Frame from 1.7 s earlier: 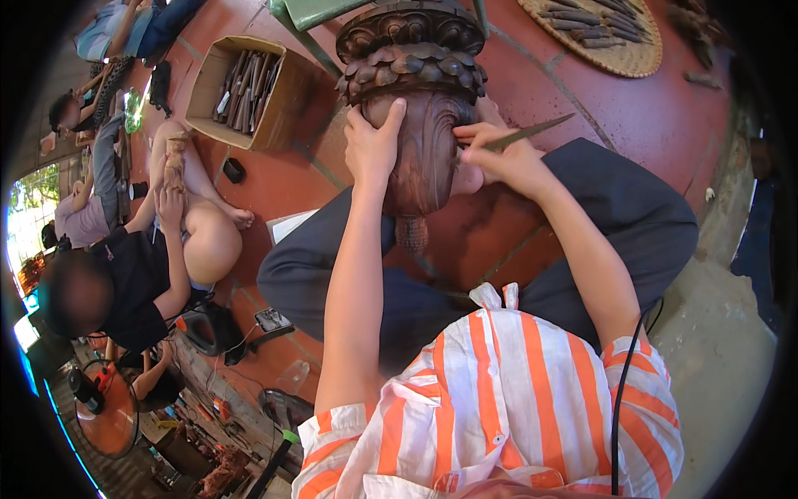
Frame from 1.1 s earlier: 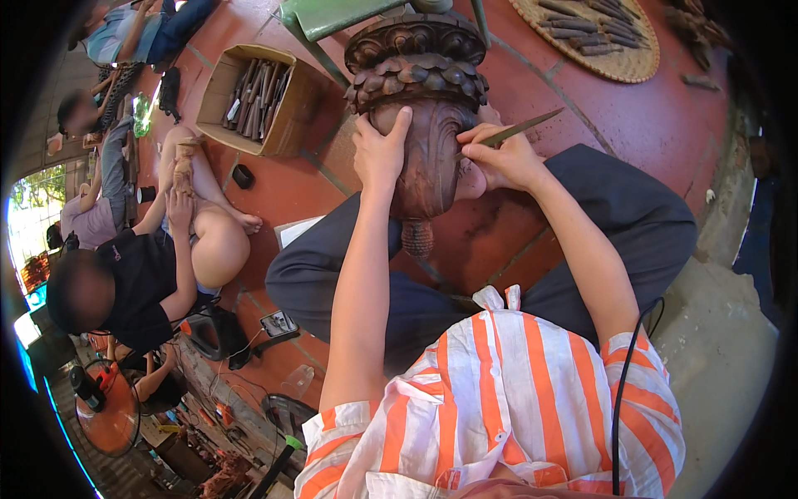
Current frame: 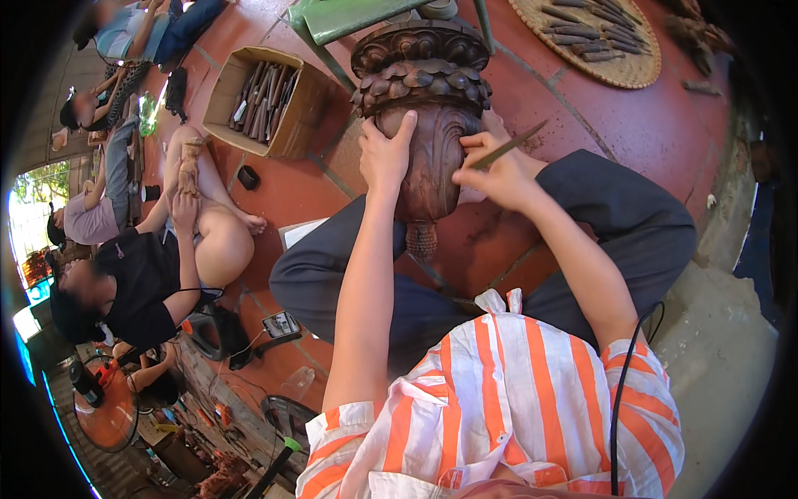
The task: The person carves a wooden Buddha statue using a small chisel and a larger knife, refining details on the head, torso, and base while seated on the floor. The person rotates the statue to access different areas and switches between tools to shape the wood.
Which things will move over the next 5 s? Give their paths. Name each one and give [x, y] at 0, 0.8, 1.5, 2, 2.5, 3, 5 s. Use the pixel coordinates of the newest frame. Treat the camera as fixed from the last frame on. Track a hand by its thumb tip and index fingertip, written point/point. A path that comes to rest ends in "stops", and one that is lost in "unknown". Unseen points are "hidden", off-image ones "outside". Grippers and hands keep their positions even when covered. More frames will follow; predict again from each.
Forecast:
long flat metal carving blade: [507, 146] [515, 124] [519, 120] [512, 156] [518, 132] [522, 130] [587, 171]
right hand: [458, 176]/[462, 170] [463, 154]/[464, 152] [467, 147]/[469, 149] [464, 184]/[466, 176] [471, 161]/[470, 161] [473, 156]/[472, 158] [542, 157]/[541, 157]

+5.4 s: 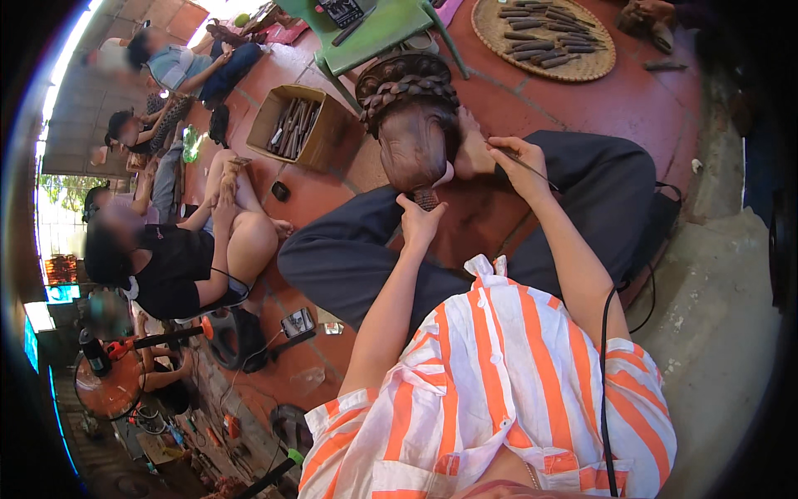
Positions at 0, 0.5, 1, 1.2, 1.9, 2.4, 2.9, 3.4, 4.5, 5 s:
long flat metal carving blade: [525, 167] [527, 154] [504, 149] [496, 150] [500, 154] [496, 135] [501, 165] [497, 137] [506, 170] [499, 173]
left hand: [444, 203]/[405, 196] [468, 196]/[431, 194] [457, 199]/[440, 198] [447, 197]/[444, 196] [452, 201]/[448, 194] [454, 200]/[449, 193] [456, 198]/[450, 191] stops
right hand: [491, 148]/[491, 143] [490, 142]/[489, 139] [466, 135]/[463, 132] [459, 139]/[458, 136] [462, 143]/[463, 141] [462, 136]/[462, 132] [464, 155]/[466, 149] [465, 141]/[467, 138] [470, 161]/[472, 162] [467, 156]/[468, 151]

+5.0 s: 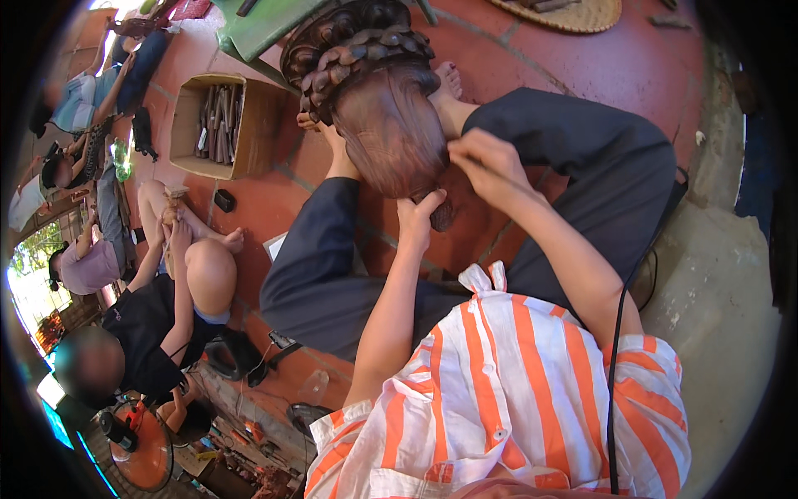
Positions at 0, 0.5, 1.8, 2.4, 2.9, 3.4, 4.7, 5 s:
dark wooden Buddha statue: [378, 97] [375, 97] [376, 97] [379, 97] [384, 93] [384, 92] [390, 175] [387, 192]
long flat metal carving blade: [499, 176] [500, 152] [494, 196] [497, 187] [514, 176] [570, 152] [600, 172] [551, 309]
left hand: [442, 193]/[430, 177] [443, 193]/[430, 176] [444, 191]/[436, 180] [449, 188]/[444, 178] [458, 181]/[450, 166] [468, 189]/[451, 165] [467, 260]/[454, 247] [440, 247]/[447, 221]
right hand: [455, 152]/[455, 145] [456, 147]/[457, 142] [455, 165]/[454, 158] [457, 155]/[452, 151] [470, 162]/[466, 160] [520, 141]/[517, 138] [556, 134]/[525, 130] [486, 279]/[431, 246]

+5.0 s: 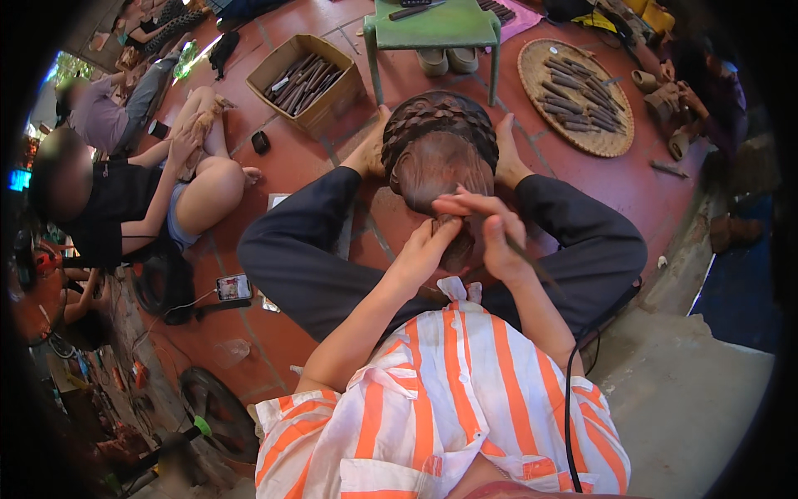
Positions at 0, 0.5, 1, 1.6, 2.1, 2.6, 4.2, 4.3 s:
dark wooden Buddha statue: [443, 156] [439, 135] [463, 130] [464, 164] [460, 147] [445, 165] stops
long flat metal carving blade: [530, 261] [541, 194] [612, 151] [536, 100] [495, 39] hidden hidden hidden
left hand: [451, 217]/[456, 215] [377, 151]/[386, 157] [404, 152]/[406, 160] [401, 199]/[407, 215] [402, 210]/[421, 225] [392, 232]/[405, 239] [384, 227]/[393, 234] [383, 227]/[393, 233]
right hand: [494, 214]/[459, 193] [505, 149]/[468, 146] [599, 108]/[568, 101] [507, 53]/[486, 62] [457, 12]/[447, 25] [431, 22]/[422, 36] [446, 21]/[438, 34] [446, 21]/[438, 34]

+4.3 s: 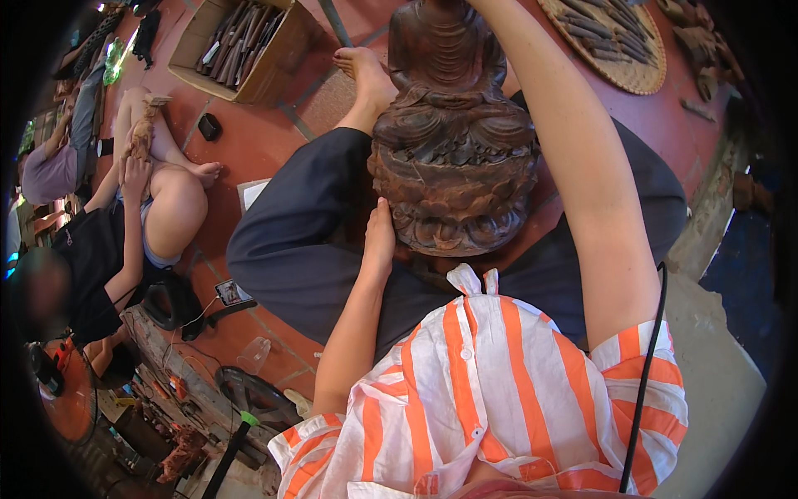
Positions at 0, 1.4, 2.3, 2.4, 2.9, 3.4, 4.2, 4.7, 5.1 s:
dark wooden Buddha statue: [451, 127] [465, 124] [465, 125] [466, 125] [466, 125] [468, 127] [470, 129] [466, 131] [460, 131]
green plastic stool: [334, 11] [334, 11] [334, 11] [334, 11] [334, 11] [334, 11] [334, 11] outside outside

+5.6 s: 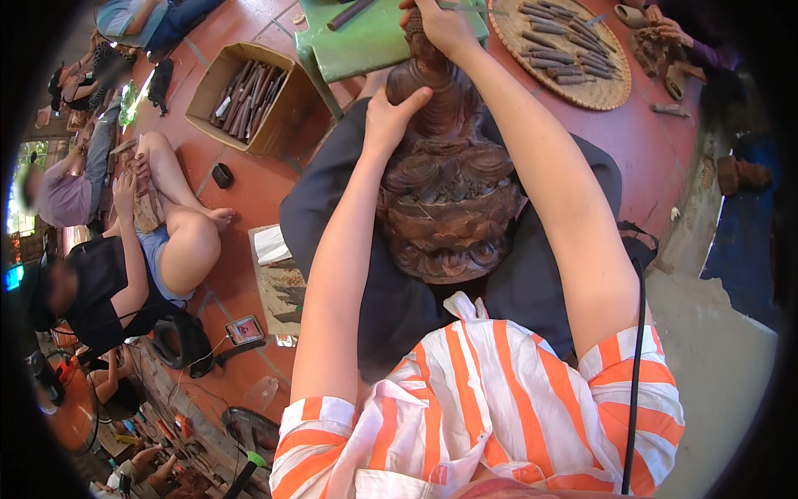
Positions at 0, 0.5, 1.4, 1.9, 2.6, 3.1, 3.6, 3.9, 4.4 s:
dark wooden Buddha statue: [445, 162] [437, 168] [437, 175] [437, 175] hidden hidden [438, 178] stops
long flat metal carving blade: [463, 7] [563, 139] [523, 164] [520, 150] [522, 137] [520, 141] [515, 170] stops
left hand: [425, 91]/[405, 73] [401, 102]/[388, 94] [403, 94]/[392, 79] [405, 93]/[392, 80] unknown
right hand: outside/[397, 7] [543, 90]/[510, 83] [461, 153]/[463, 146] [463, 147]/[460, 139] [470, 143]/[467, 143] [463, 141]/[466, 141] [463, 156]/[464, 149] [467, 155]/[465, 146] [471, 157]/[471, 149]

